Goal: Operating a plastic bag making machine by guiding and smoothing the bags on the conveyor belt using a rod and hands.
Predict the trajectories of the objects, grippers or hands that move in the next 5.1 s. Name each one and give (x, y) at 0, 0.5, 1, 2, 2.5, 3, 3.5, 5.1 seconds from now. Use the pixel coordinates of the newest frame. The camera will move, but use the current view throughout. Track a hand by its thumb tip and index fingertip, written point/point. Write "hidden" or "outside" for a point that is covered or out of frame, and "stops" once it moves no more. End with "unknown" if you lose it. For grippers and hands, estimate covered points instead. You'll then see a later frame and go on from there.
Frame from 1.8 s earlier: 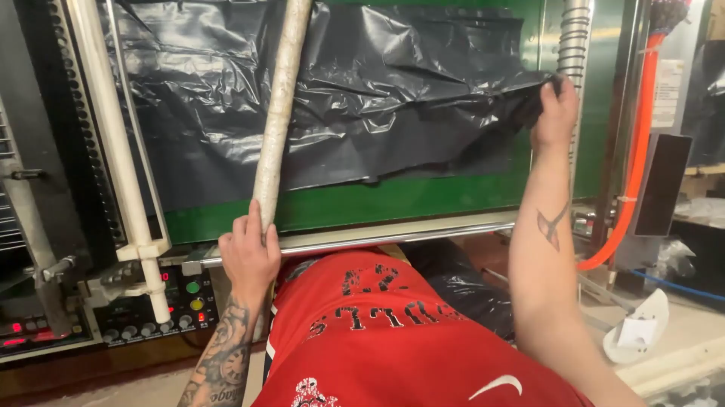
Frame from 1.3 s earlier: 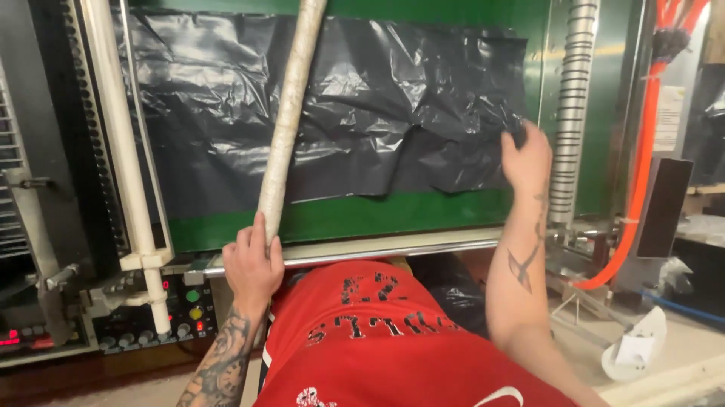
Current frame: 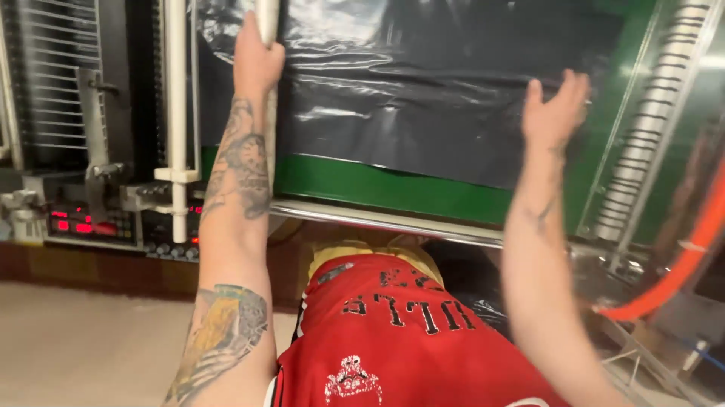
long white wrapped rod: (267, 40) (383, 118) (277, 131) outside (381, 128) (328, 123) (208, 1) (243, 27)
left hand: (272, 46)/(251, 10) (364, 178)/(351, 145) (290, 149)/(254, 126) outside (363, 192)/(351, 161) (336, 180)/(311, 156) (238, 64)/(200, 22) (276, 142)/(243, 122)
right hand: (536, 82)/(570, 70) (579, 304)/(596, 304) (595, 292)/(631, 287) (520, 306)/(524, 303) (477, 247)/(484, 232) (459, 173)/(485, 149) (452, 182)/(479, 149) (454, 192)/(475, 161)

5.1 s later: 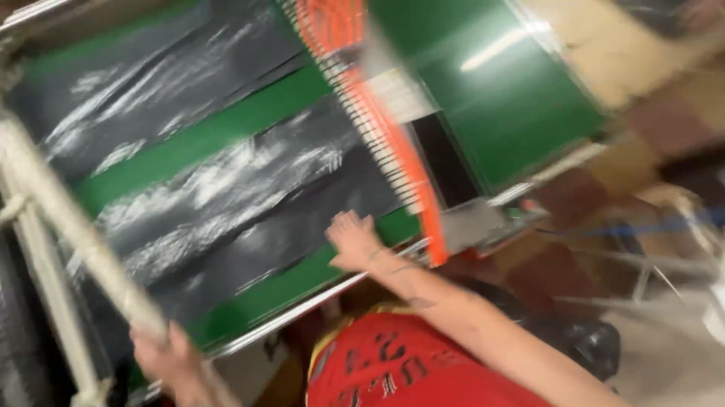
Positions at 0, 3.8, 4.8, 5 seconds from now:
long white wrapped rod: (102, 266) (65, 222) (187, 265) (127, 284)
left hand: (173, 324)/(138, 328) (126, 214)/(110, 224) (218, 318)/(190, 308) (176, 320)/(142, 318)
right hand: (332, 265)/(332, 234) (323, 260)/(325, 229) stops

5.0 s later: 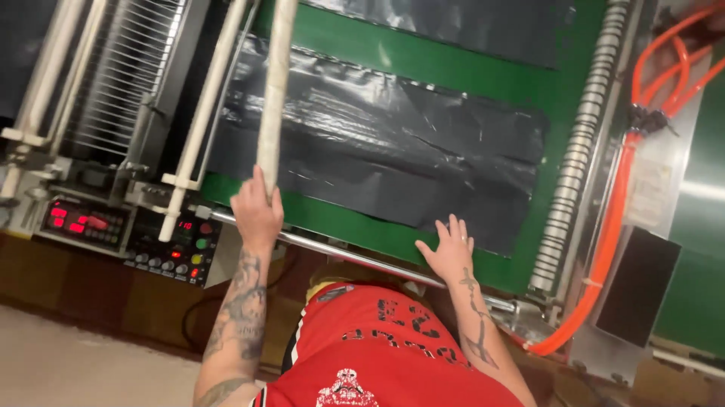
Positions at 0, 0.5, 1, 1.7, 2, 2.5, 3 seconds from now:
long white wrapped rod: (271, 130) (279, 31) (347, 147) (342, 147) (333, 154) (265, 92) (413, 84)
left hand: (277, 188)/(259, 166) (283, 88)/(266, 62) (326, 193)/(321, 166) (323, 212)/(313, 186) (317, 209)/(308, 182) (276, 149)/(255, 123) (415, 104)/(408, 86)
right hand: (416, 243)/(438, 224) (419, 242)/(437, 222) (426, 266)/(439, 280) (432, 263)/(444, 285) (430, 262)/(442, 283) (432, 262)/(443, 280) (425, 263)/(438, 277)

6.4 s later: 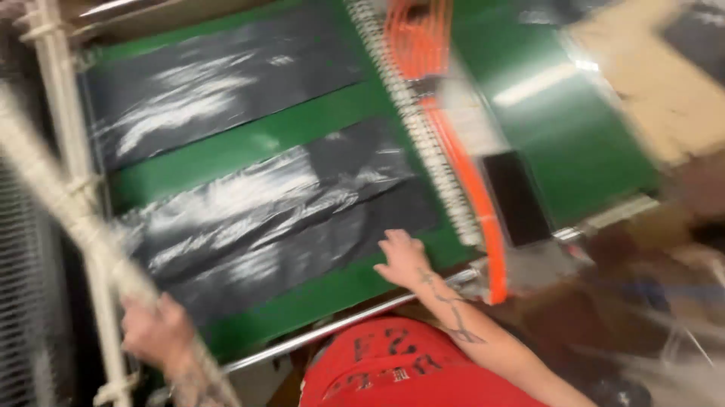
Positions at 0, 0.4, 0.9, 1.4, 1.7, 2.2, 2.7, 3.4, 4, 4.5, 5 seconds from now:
long white wrapped rod: (96, 243) (174, 215) (323, 188) (158, 300) (97, 298) (266, 176) (306, 206) (126, 297) (338, 154) (248, 266) (147, 304)
black plastic bag stack: (278, 220) (278, 220) (278, 220) (278, 220) (278, 220) (278, 220) (278, 220) (278, 220) (268, 242) stops
left hand: (146, 277)/(113, 272) (207, 234)/(177, 227) (324, 195)/(312, 178) (204, 340)/(173, 335) (151, 327)/(115, 325) (243, 213)/(219, 197) (312, 243)/(298, 220) (171, 320)/(135, 318) (337, 157)/(325, 150) (263, 306)/(242, 289) (183, 333)/(151, 330)
right hand: (379, 270)/(383, 247) (383, 267)/(386, 246) (381, 265)/(387, 262) (378, 277)/(387, 245) (377, 279)/(387, 247) (375, 275)/(384, 249) (378, 267)/(383, 259) (378, 275)/(386, 244) (389, 270)/(393, 257) (373, 276)/(373, 258) (381, 258)/(401, 243)

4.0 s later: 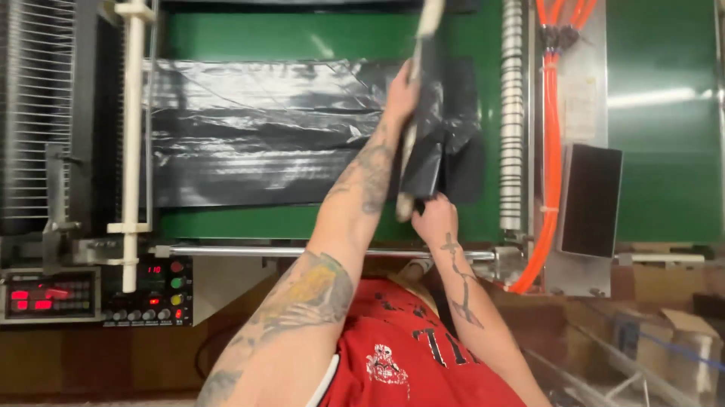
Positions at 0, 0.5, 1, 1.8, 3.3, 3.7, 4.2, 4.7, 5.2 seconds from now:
long white wrapped rod: (417, 74) (286, 147) (178, 140) (428, 70) (391, 77) (367, 105) (182, 149) (212, 63) (391, 65)
left hand: (415, 76)/(405, 63) (286, 192)/(272, 167) (203, 184)/(175, 167) (428, 66)/(418, 50) (395, 90)/(381, 74) (364, 128)/(359, 103) (205, 189)/(183, 172) (232, 104)/(209, 79) (395, 66)/(387, 49)
right hand: (415, 213)/(423, 203) (401, 212)/(409, 195) (414, 198)/(439, 193) (421, 202)/(430, 215) (411, 204)/(427, 195) (415, 202)/(419, 199) (414, 200)/(434, 183) (409, 203)/(426, 184) (400, 239)/(409, 225)

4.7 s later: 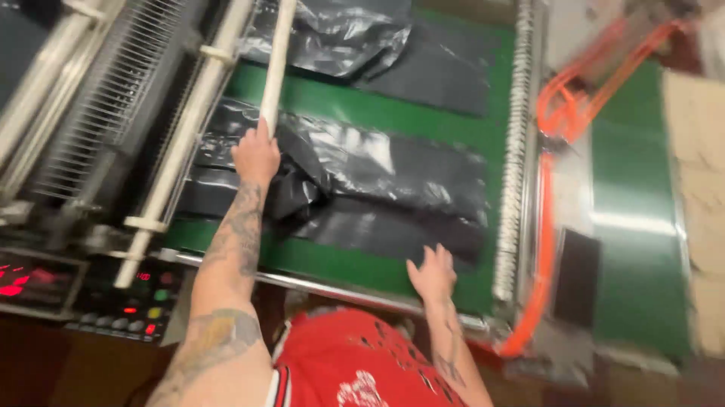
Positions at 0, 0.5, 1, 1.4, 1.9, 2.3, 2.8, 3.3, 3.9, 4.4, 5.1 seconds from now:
long white wrapped rod: (270, 107) (415, 141) (239, 181) (195, 124) (420, 167) (384, 158) (340, 181) (346, 192) (449, 202) (436, 201) (346, 167)
left hand: (274, 143)/(262, 119) (419, 142)/(414, 129) (240, 226)/(226, 203) (208, 153)/(189, 131) (408, 142)/(425, 152) (391, 161)/(385, 141) (313, 245)/(308, 220) (167, 309)/(197, 299) (274, 303)/(279, 282) (299, 313)/(303, 311) (186, 331)/(187, 335)
right hand: (409, 262)/(426, 248) (395, 294)/(405, 283) (369, 213)/(386, 196) (387, 273)/(393, 274) (389, 281)/(387, 287) (389, 277)/(394, 269) (332, 268)/(339, 250) (308, 201)/(318, 199) (453, 175)/(446, 180) (434, 199)/(434, 194) (332, 161)/(345, 151)

